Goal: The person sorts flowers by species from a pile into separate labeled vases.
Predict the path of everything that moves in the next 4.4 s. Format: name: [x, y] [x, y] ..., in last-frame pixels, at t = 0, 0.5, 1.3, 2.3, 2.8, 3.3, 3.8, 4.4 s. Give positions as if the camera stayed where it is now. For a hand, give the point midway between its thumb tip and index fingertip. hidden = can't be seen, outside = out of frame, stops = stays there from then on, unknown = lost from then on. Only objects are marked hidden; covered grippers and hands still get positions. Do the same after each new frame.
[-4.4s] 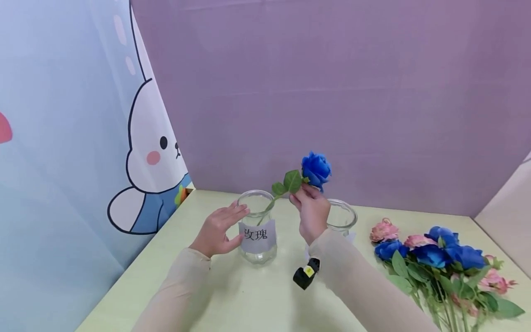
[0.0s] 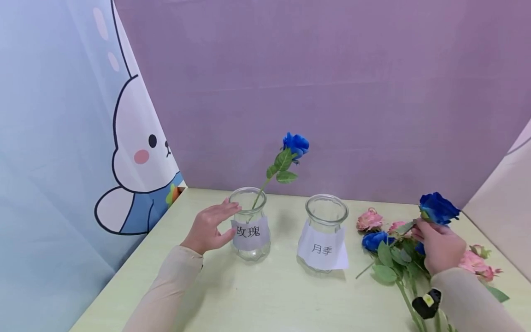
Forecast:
dark blue rose: [426, 218] [401, 219] [356, 219] [337, 193] [338, 166] [314, 157] [295, 169] [277, 182]
right hand: [416, 219] [390, 219] [347, 220] [330, 193] [333, 164] [309, 159] [287, 173] [271, 191]

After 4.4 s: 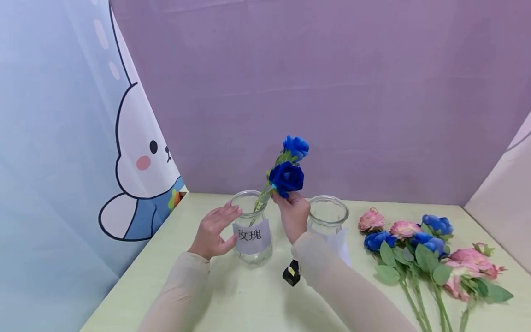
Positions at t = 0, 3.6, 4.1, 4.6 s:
dark blue rose: [278, 184] [269, 196] stops
large lighter blue rose: [427, 252] [418, 245] [420, 238] [423, 230]
right hand: [272, 194] [423, 263] unknown

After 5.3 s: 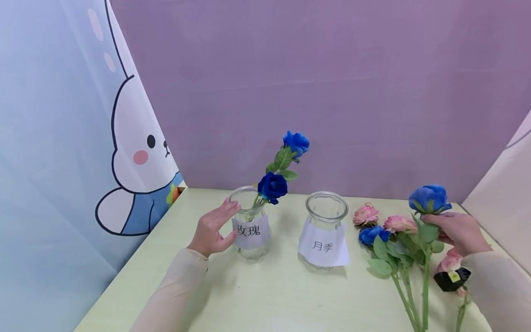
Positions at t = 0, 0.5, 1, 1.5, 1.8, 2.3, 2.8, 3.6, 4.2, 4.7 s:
large lighter blue rose: hidden hidden [406, 217] [419, 221] [421, 227] [398, 246] [380, 235] [369, 207] [358, 182] [305, 172]

